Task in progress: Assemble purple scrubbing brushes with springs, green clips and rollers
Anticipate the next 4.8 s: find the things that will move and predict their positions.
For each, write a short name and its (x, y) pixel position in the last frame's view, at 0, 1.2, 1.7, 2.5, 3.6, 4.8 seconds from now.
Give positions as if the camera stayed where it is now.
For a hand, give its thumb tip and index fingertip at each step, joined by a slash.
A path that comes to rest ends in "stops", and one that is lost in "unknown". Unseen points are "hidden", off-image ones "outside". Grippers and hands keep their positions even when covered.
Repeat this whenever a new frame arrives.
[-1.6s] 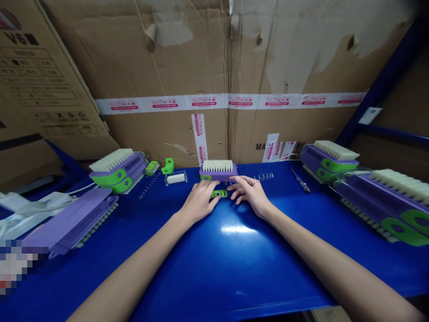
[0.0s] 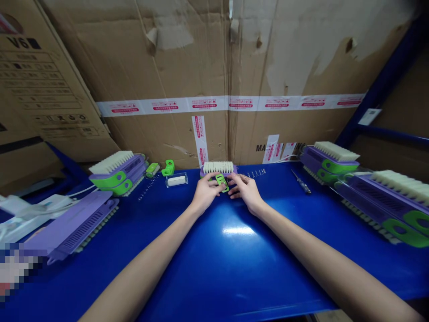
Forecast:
metal coil spring: (251, 175) (246, 183) (244, 182) (241, 188) (236, 190) (240, 195)
left hand: (229, 186)/(222, 174) (224, 185)/(219, 177) (224, 187)/(222, 173) (223, 190)/(225, 174) (223, 188)/(226, 176) (226, 194)/(230, 178)
right hand: (231, 173)/(228, 178) (224, 186)/(224, 182) (223, 187)/(222, 180) (224, 188)/(222, 183) stops

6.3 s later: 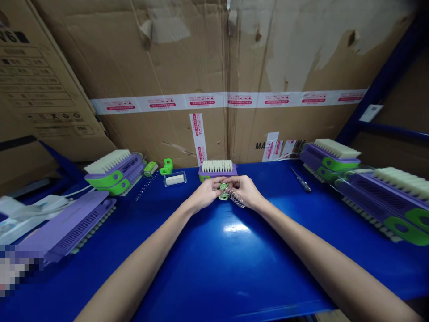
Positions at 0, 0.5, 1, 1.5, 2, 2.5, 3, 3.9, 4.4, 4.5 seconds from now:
metal coil spring: (235, 197) (237, 196) (219, 191) (237, 203) (233, 206) (231, 199) (225, 185) (242, 183) (237, 187) (230, 176)
left hand: (231, 193)/(234, 180) (231, 192)/(233, 179) (232, 193)/(232, 179) (228, 196)/(234, 180) (230, 194)/(236, 182) (228, 194)/(233, 178) (229, 193)/(225, 172) (228, 194)/(225, 177) stops

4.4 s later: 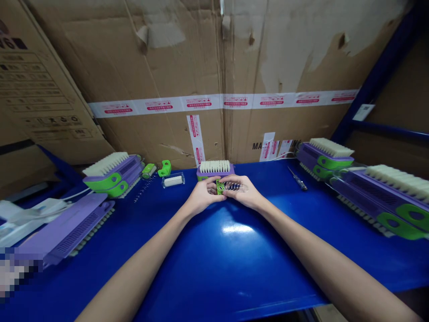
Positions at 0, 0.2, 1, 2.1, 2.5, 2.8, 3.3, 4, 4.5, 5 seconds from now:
purple scrubbing brush: (215, 168) (215, 168) (215, 168) (215, 168) (215, 168) (215, 168) (215, 168) (215, 168) (216, 171) (214, 179)
green slotted clip: (220, 187) (220, 188) (220, 188) (220, 184) (222, 186) (220, 182) (222, 181) (240, 164) (269, 159) (267, 162)
metal coil spring: (234, 187) (227, 176) (219, 172) (237, 179) (240, 179) (243, 177) (237, 177) (245, 171) (251, 166) (248, 172)
left hand: (227, 199)/(222, 178) (226, 199)/(225, 179) (226, 198)/(223, 179) (229, 196)/(221, 180) (230, 197)/(223, 180) (227, 194)/(219, 177) (218, 184)/(219, 185) (221, 185)/(220, 181) (214, 185)/(209, 173) (221, 191)/(211, 171)
right hand: (225, 192)/(218, 183) (228, 193)/(216, 181) (221, 191)/(218, 181) (219, 190)/(221, 174) (223, 187)/(222, 176) (219, 190)/(221, 174) (225, 178)/(229, 167) (235, 169)/(237, 164) (266, 161)/(270, 157) (270, 162)/(266, 168)

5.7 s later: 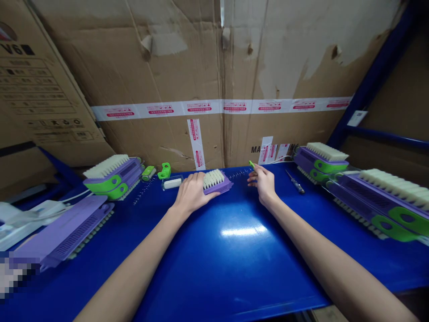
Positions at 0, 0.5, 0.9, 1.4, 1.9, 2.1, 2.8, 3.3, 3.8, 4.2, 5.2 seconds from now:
purple scrubbing brush: (212, 182) (216, 177) (214, 177) (222, 181) (220, 179) (220, 178) (221, 177) (220, 176) (220, 177) (220, 176) (225, 177)
green slotted clip: (253, 165) (244, 162) (229, 170) (227, 176) (228, 174) (228, 175) (220, 177) (218, 176) (220, 176) (221, 175) (227, 179)
metal coil spring: (240, 174) (235, 166) hidden hidden hidden hidden hidden hidden hidden hidden hidden
left hand: (219, 193)/(206, 177) (220, 187)/(208, 167) (221, 189)/(205, 171) (216, 190)/(212, 168) (215, 184)/(215, 168) (215, 182)/(214, 168) (214, 183)/(213, 168) (214, 181)/(213, 167) (214, 182)/(213, 167) (213, 183)/(213, 167) (198, 182)/(195, 170)
right hand: (254, 166)/(250, 164) (244, 167)/(245, 155) (229, 178)/(231, 160) (232, 183)/(226, 167) (233, 181)/(227, 166) (234, 180)/(227, 169) (230, 181)/(222, 173) (229, 179)/(221, 171) (228, 179)/(220, 172) (230, 182)/(223, 167) (232, 185)/(226, 165)

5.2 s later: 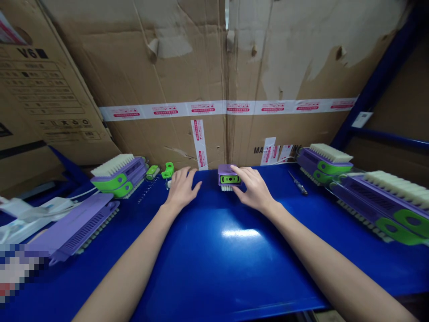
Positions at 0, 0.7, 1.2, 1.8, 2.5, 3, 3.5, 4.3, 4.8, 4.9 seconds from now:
purple scrubbing brush: (228, 177) (232, 174) (222, 177) (222, 176) (220, 176) (216, 176) (224, 181) (226, 179) stops
green slotted clip: (229, 179) (235, 171) (229, 178) (229, 179) (226, 187) (212, 188) hidden hidden hidden hidden
white roller: (169, 184) (169, 184) (169, 184) (169, 184) (169, 184) (169, 184) (169, 184) (185, 177) (175, 176) (178, 176)
clear plastic cover: (168, 183) (168, 183) (168, 183) (168, 183) (168, 183) (168, 183) (168, 183) (185, 178) (184, 184) (183, 184)
left hand: (200, 181)/(198, 169) (225, 194)/(217, 169) (221, 188)/(216, 167) (224, 189)/(217, 167) (214, 198)/(220, 171) (222, 190)/(214, 170) (213, 190)/(212, 171) (183, 168)/(182, 167) (186, 171)/(183, 173) (186, 174)/(182, 173)
right hand: (235, 185)/(229, 165) (235, 178)/(238, 161) (229, 188)/(231, 164) (229, 190)/(233, 161) (228, 196)/(229, 167) (233, 200)/(225, 168) (233, 182)/(238, 162) (241, 177)/(241, 164) (234, 184)/(244, 162) (236, 183)/(245, 162)

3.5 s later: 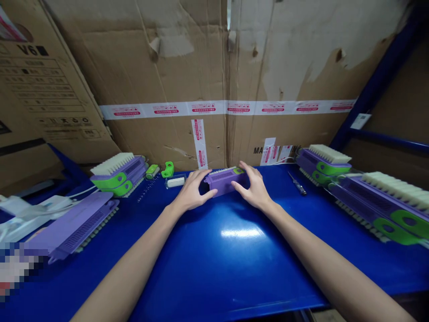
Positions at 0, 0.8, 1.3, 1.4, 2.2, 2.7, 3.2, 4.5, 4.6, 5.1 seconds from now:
white roller: (176, 182) (186, 176) (176, 175) (178, 175) (190, 178) (199, 180) (201, 182) stops
clear plastic cover: (176, 181) (186, 177) (185, 183) (184, 183) (177, 186) (172, 187) stops
left hand: (213, 189)/(213, 170) (183, 167)/(183, 166) (186, 170)/(183, 172) (187, 174)/(182, 172) (184, 173)/(182, 167) (200, 173)/(200, 168) (204, 174)/(201, 173) (206, 180)/(202, 173) (207, 180)/(203, 173) (207, 184)/(205, 174)
right hand: (234, 182)/(238, 162) (242, 177)/(241, 164) (235, 184)/(245, 162) stops

